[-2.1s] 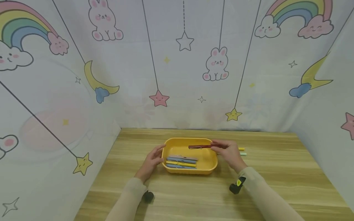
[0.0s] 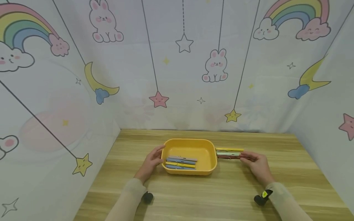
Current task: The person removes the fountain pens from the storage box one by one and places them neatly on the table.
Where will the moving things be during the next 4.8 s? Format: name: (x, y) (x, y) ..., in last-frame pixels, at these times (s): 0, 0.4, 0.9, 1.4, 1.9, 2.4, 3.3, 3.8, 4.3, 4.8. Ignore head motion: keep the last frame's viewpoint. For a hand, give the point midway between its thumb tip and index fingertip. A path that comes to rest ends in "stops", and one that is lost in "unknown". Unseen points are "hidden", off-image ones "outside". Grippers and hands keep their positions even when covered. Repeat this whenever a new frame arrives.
right hand: (236, 155) (236, 156) (234, 159) (233, 158) (233, 158) (233, 158) (232, 153) (222, 148) (210, 145) (196, 145)

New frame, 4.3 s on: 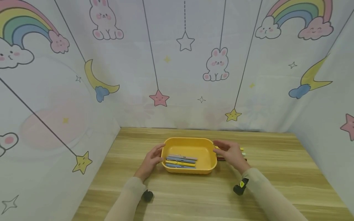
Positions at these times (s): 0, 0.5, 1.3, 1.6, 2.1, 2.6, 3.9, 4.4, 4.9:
pale pink fountain pen: (182, 155) (182, 155) (182, 155) (182, 155) (183, 156) (183, 156) (185, 152) (188, 147) (188, 149)
right hand: (210, 144) (196, 144) (186, 150) (185, 153) (186, 155) (186, 155) (186, 152) (188, 149) (189, 148)

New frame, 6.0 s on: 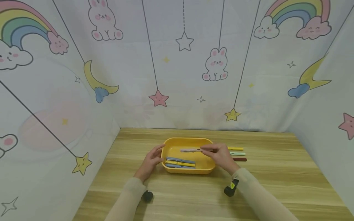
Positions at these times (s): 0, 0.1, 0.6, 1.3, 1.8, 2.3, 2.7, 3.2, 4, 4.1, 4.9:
pale pink fountain pen: (196, 150) (198, 149) (206, 151) (219, 153) (230, 155) (240, 161) (236, 164) stops
right hand: (198, 149) (201, 149) (210, 149) (223, 151) (234, 152) (241, 158) (237, 162) (234, 163) stops

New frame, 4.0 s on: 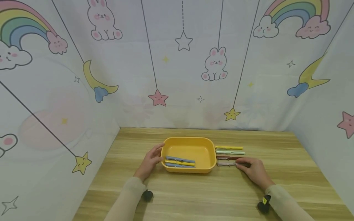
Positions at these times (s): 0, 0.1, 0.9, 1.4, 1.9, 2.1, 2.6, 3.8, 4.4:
right hand: (232, 163) (232, 162) (232, 162) (231, 153) (223, 147) (217, 146) (203, 144) (183, 151) (182, 156)

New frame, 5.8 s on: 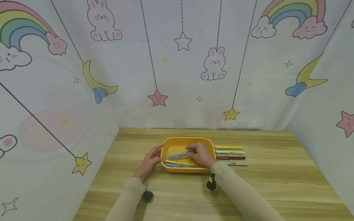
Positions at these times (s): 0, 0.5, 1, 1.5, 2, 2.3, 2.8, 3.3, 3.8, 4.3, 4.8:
blue fountain pen: (183, 155) (184, 148) (188, 148) (198, 148) (207, 150) (211, 152) (219, 155) (228, 158) (234, 162) (234, 168) (234, 171)
right hand: (183, 151) (185, 146) (190, 146) (201, 148) (209, 149) (214, 152) (222, 154) (230, 156) (236, 161) (235, 166) (234, 169)

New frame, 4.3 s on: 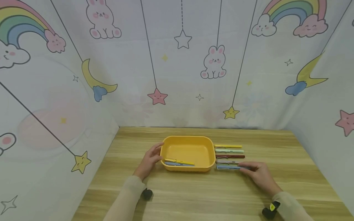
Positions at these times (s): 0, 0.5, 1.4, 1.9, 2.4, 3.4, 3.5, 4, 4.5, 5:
right hand: (234, 165) (233, 168) (233, 167) (232, 166) (234, 167) (226, 149) (224, 147) (209, 143) (196, 143) (187, 146)

